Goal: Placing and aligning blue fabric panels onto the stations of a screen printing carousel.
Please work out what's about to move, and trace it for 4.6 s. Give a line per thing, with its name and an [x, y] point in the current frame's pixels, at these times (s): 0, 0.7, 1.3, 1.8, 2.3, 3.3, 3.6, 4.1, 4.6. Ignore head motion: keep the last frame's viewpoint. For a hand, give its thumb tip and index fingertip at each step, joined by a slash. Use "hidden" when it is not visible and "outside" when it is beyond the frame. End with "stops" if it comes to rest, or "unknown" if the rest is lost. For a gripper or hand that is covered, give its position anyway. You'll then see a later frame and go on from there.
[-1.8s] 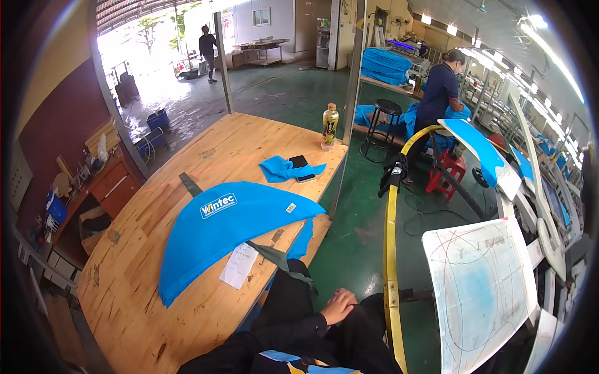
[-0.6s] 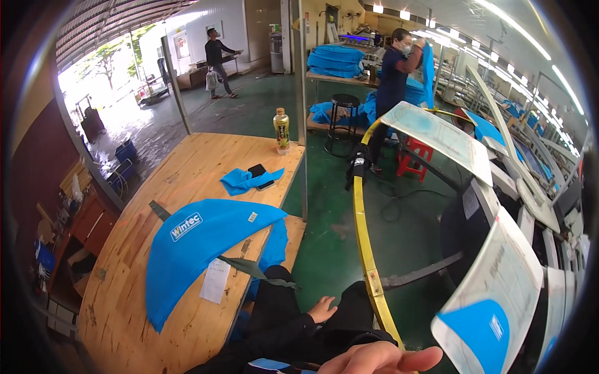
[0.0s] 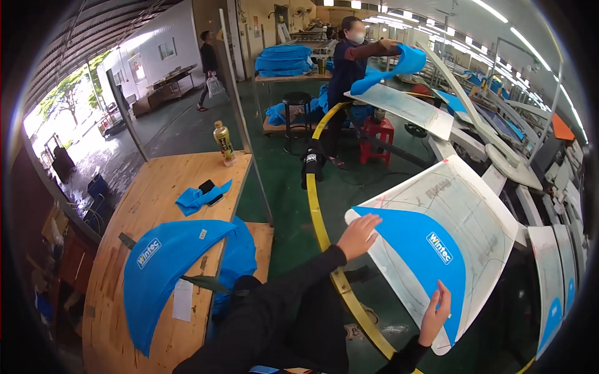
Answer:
blue Wintec fabric panel: [426, 254] [428, 255] [426, 260] [260, 288] [148, 272] [160, 266] [163, 264] [167, 256] [167, 256]
left hand: [372, 237]/[376, 223] [377, 213]/[377, 205] [413, 263]/[414, 256] [215, 300]/[229, 287] [89, 302]/[95, 296] [131, 323]/[130, 320] [133, 328]/[128, 323] [138, 319]/[133, 313] [266, 327]/[270, 316]
right hand: [438, 295]/[439, 285] [453, 318]/[460, 314] [432, 271]/[433, 276] [324, 268]/[329, 267] [209, 188]/[212, 177] [220, 212]/[221, 209] [222, 216]/[224, 212] [273, 254]/[275, 247] [298, 299]/[301, 294]

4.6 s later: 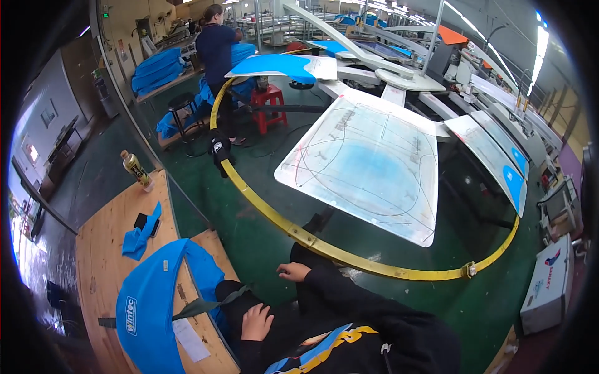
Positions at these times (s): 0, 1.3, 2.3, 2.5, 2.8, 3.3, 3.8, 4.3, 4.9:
blue Wintec fabric panel: [513, 185] [513, 185] [364, 177] [364, 177] [365, 172] [301, 257] [256, 340] [106, 351] [145, 327]
left hand: [272, 315]/[268, 304] [287, 275]/[285, 264] [304, 165]/[298, 160] [323, 167]/[316, 166] [349, 174]/[346, 176] [249, 242]/[251, 229] outside unknown
right hand: [279, 276]/[277, 270] [322, 240]/[317, 235] [420, 217]/[423, 217] [408, 204]/[413, 205] [376, 187]/[384, 189] [310, 223]/[315, 212] [331, 197]/[330, 187] [126, 180]/[126, 173] [167, 232]/[168, 228]

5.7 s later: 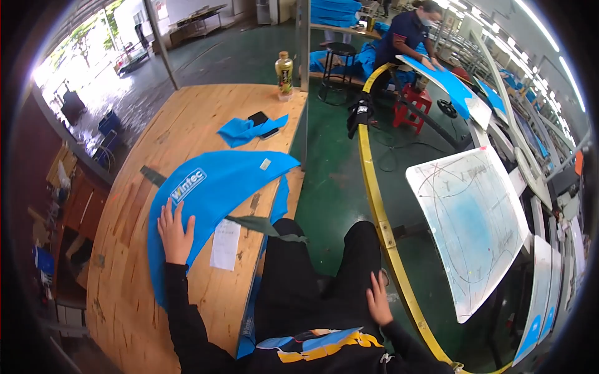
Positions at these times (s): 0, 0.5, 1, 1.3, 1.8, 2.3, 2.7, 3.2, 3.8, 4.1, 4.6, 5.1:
blue Wintec fabric panel: [532, 335] [532, 335] [532, 335] [532, 335] [532, 335] [532, 335] [445, 234] [455, 230] [392, 241] [326, 288] [134, 228] [187, 202]
right hand: [366, 291]/[373, 274] [370, 321]/[380, 311] [369, 317]/[382, 311] [370, 309]/[382, 295] [367, 306]/[377, 293] [442, 297]/[446, 288] [469, 302]/[473, 305] [475, 249]/[476, 251] [437, 240]/[439, 226] [413, 223]/[412, 215] [286, 73]/[283, 72] [277, 138]/[279, 140]

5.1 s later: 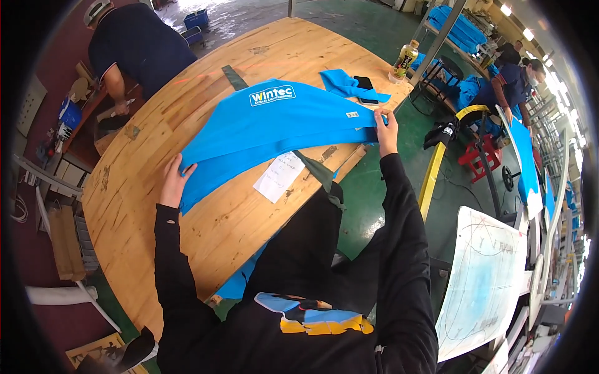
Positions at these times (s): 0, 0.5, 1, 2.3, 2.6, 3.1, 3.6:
left hand: [178, 155]/[184, 155] [179, 168]/[181, 178] [337, 239]/[341, 232] [359, 328]/[356, 324] [359, 329]/[356, 323] [356, 327]/[353, 320] [350, 335]/[347, 331]
right hand: [377, 110]/[377, 112] [379, 122]/[379, 121] [386, 234]/[396, 227] [331, 343]/[339, 338] [328, 346]/[334, 341] [337, 345]/[341, 348] [340, 347]/[348, 346]

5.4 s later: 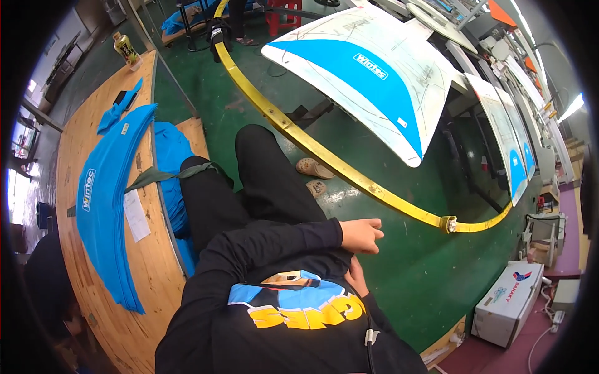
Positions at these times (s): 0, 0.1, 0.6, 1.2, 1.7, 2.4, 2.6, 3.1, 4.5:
blue Wintec fabric panel: [360, 75] [360, 75] [360, 75] [360, 75] [360, 75] [360, 75] [360, 75] [360, 75] [248, 74]
small black wallet: hidden hidden hidden hidden hidden [242, 94] [134, 98] [126, 112] [126, 112]
left hand: [363, 251]/[362, 250] [364, 254]/[363, 253] [328, 224]/[334, 224] [317, 224]/[322, 223] [316, 215]/[321, 214] [243, 112]/[242, 107] [138, 105]/[133, 97] [253, 48]/[251, 36] [189, 114]/[201, 132]
right hand: [343, 268]/[343, 251] [339, 267]/[336, 250] [323, 256]/[321, 237] [356, 255]/[344, 245] [343, 247]/[345, 240] [305, 127]/[301, 129] [315, 130]/[312, 134] [416, 151]/[423, 146] [299, 74]/[306, 67]

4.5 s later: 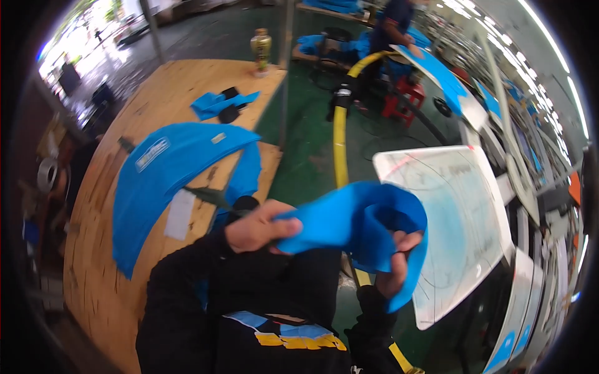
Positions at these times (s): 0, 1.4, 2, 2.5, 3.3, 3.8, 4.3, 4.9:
blue Wintec fabric panel: [360, 223] [154, 168] [158, 174] [160, 168] stops
blue Wintec fabric panel: [503, 351] [503, 351] [503, 351] [503, 351] [439, 228] [440, 232] [437, 237] [223, 265]
left hand: [294, 225]/[292, 239] [101, 239]/[109, 238] [112, 253]/[117, 264] [122, 230]/[105, 224] [400, 172]/[404, 159] [413, 188]/[405, 179] [416, 263]/[403, 265] [128, 276]/[139, 271]
right hand: [397, 257]/[405, 247] [248, 105]/[246, 105] [256, 126]/[254, 126] [287, 161]/[286, 155] [433, 316]/[436, 316] [436, 309]/[438, 311] [423, 248]/[430, 245] [374, 239]/[370, 237]

